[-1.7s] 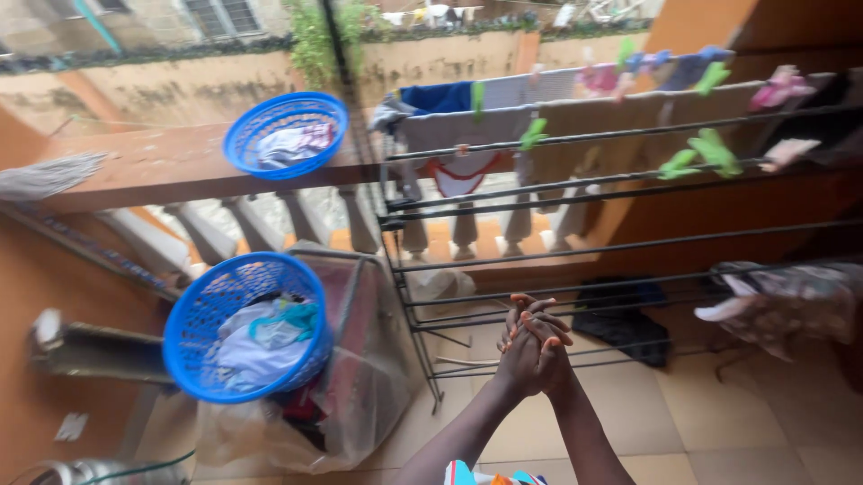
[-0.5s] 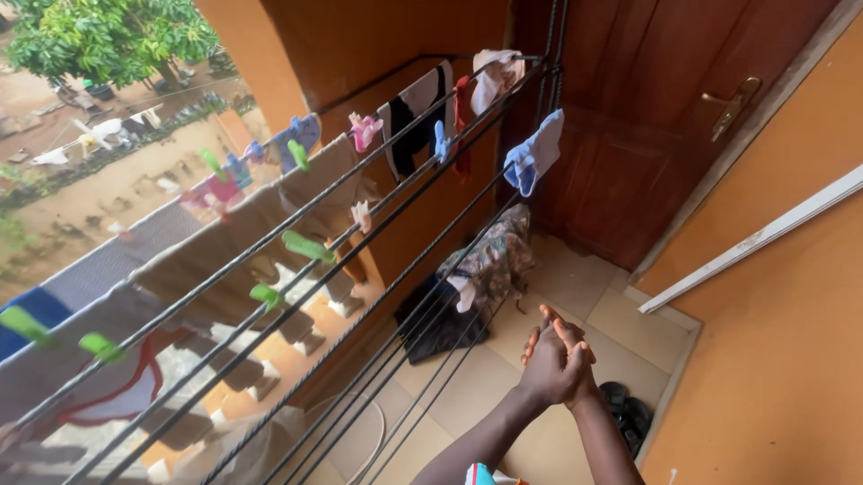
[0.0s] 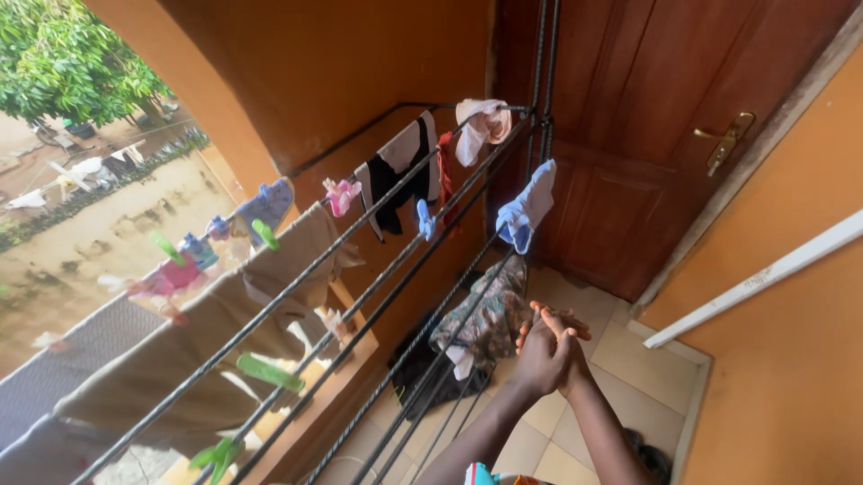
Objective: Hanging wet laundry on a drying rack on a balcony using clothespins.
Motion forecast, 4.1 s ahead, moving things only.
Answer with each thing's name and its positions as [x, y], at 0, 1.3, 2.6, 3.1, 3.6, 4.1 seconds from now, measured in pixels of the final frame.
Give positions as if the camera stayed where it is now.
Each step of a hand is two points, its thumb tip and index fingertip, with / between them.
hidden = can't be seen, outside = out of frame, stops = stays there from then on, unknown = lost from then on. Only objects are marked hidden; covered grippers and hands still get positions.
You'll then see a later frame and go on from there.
light blue shorts: [526, 207] [500, 214] [441, 346] [437, 420] [407, 472] [392, 467]
left hand: [571, 333]/[584, 338] [520, 237]/[492, 234] [493, 344]/[483, 339] [411, 438]/[399, 433] outside outside
right hand: [547, 310]/[532, 305] [521, 234]/[515, 228] [444, 350]/[410, 348] [417, 469]/[395, 471] [395, 429]/[398, 435] [396, 403]/[393, 415]

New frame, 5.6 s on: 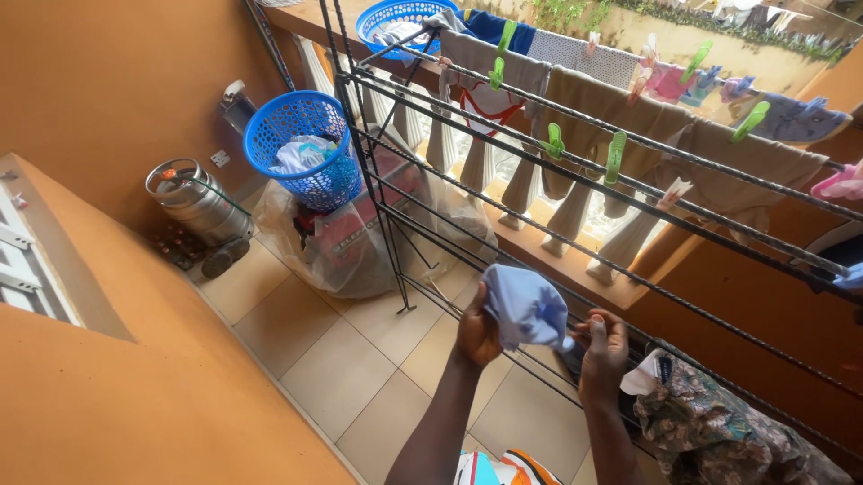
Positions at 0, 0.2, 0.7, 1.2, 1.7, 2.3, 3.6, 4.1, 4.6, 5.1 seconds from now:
light blue shorts: [525, 307] [538, 322] [536, 302] [516, 308] [523, 326] [487, 296] [468, 305] [434, 306] [376, 241] [363, 240]
left hand: [480, 280]/[518, 274] [507, 300]/[533, 297] [476, 290]/[482, 291] [494, 283]/[518, 291] [498, 297]/[493, 282] [461, 299]/[463, 281] [449, 297]/[455, 290] [402, 302]/[390, 297] [354, 249]/[340, 248] [331, 226]/[324, 224]
right hand: [591, 319]/[589, 314] [575, 310]/[555, 311] [610, 291]/[593, 291] [541, 317]/[544, 310] [530, 292]/[528, 294] [527, 313]/[528, 300] [505, 281]/[496, 272] [459, 277]/[463, 273] [407, 236]/[407, 229] [371, 207]/[369, 193]

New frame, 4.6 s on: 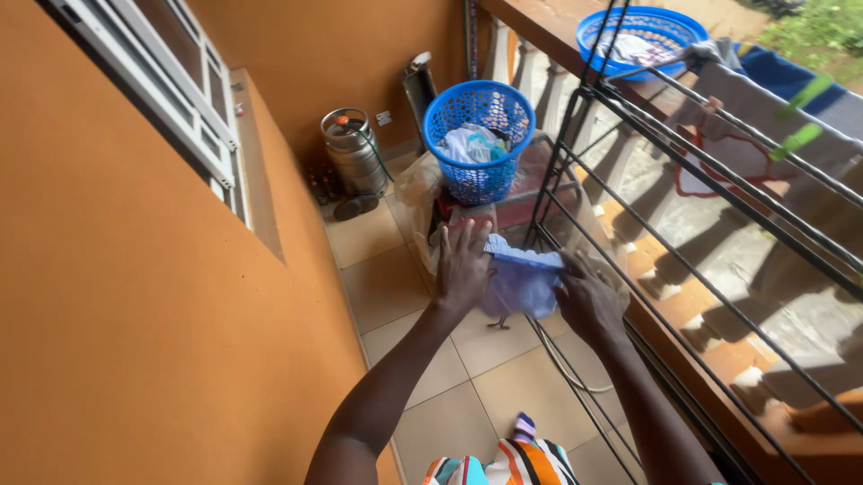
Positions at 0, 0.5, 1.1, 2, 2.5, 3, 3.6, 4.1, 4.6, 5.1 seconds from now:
light blue shorts: [519, 280] [502, 280] [465, 235] [433, 174] [455, 163] [471, 134] [469, 103] [482, 116] [476, 146] [462, 149]
left hand: [494, 279]/[480, 271] [479, 246]/[471, 240] [435, 190]/[437, 182] [407, 132]/[410, 124] [432, 113]/[436, 110] [451, 87]/[451, 83] [458, 77]/[463, 81] [456, 66]/[463, 68] [452, 106]/[451, 101] [436, 161]/[444, 156]
right hand: [555, 291]/[557, 283] [525, 243]/[527, 228] [484, 184]/[485, 178] [446, 135]/[445, 132] [462, 100]/[467, 97] [469, 90]/[478, 87] [438, 83]/[442, 76] [487, 99]/[477, 104] [489, 130]/[497, 149] [441, 138]/[448, 134]

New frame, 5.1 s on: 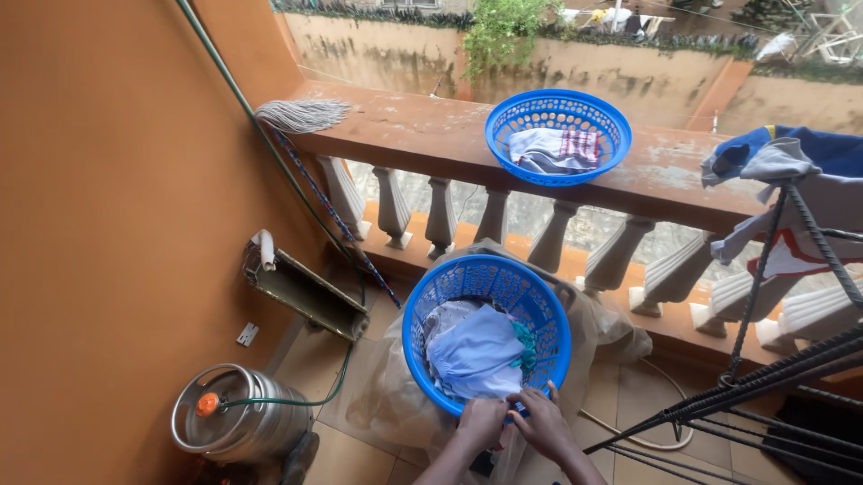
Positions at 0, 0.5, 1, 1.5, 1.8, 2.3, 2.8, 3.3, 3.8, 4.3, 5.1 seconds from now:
left hand: [503, 429]/[504, 411] [503, 423]/[500, 406] [633, 447]/[638, 417] outside outside outside outside outside outside outside outside
right hand: [511, 411]/[509, 395] [508, 410]/[504, 393] [628, 448]/[625, 424] outside outside outside outside outside unknown

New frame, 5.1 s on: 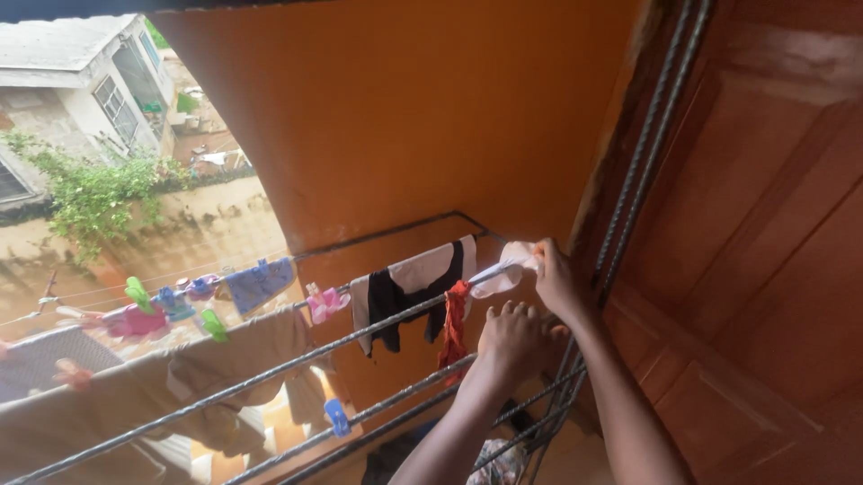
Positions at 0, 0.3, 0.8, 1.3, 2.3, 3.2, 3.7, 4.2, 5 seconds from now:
pale pink underwear: [507, 268] [509, 269] [525, 274] [531, 378] outside outside outside outside outside
left hand: [564, 328]/[531, 316] [560, 330]/[528, 309] [527, 292]/[488, 259] [525, 388]/[522, 360] outside outside outside outside outside
right hand: [539, 258]/[540, 252] [528, 262]/[541, 245] [585, 269]/[575, 260] [618, 313]/[618, 298] outside outside outside outside outside

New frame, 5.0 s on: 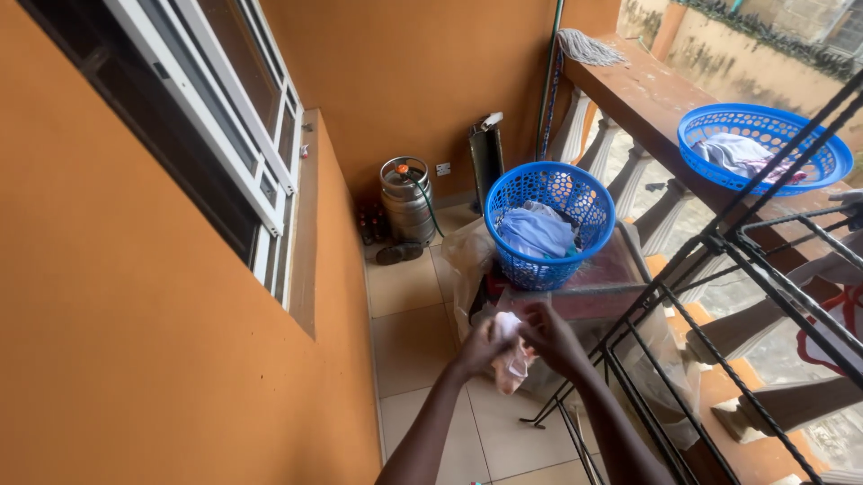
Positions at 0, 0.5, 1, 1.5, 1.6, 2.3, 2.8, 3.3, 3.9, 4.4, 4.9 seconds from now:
pale pink underwear: [508, 350] [513, 323] [549, 249] [531, 227] [531, 227] [531, 227] [531, 227] [531, 227] hidden hidden hidden
left hand: [508, 330]/[502, 325] [495, 296]/[508, 302] [507, 266]/[511, 264] [517, 269]/[524, 265] [522, 272]/[531, 268] [644, 344]/[648, 338] outside unknown
right hand: [523, 329]/[527, 313] [514, 310]/[534, 290] [564, 246]/[554, 246] [558, 270]/[548, 261] [563, 275]/[552, 265] [674, 362]/[664, 340] outside unknown

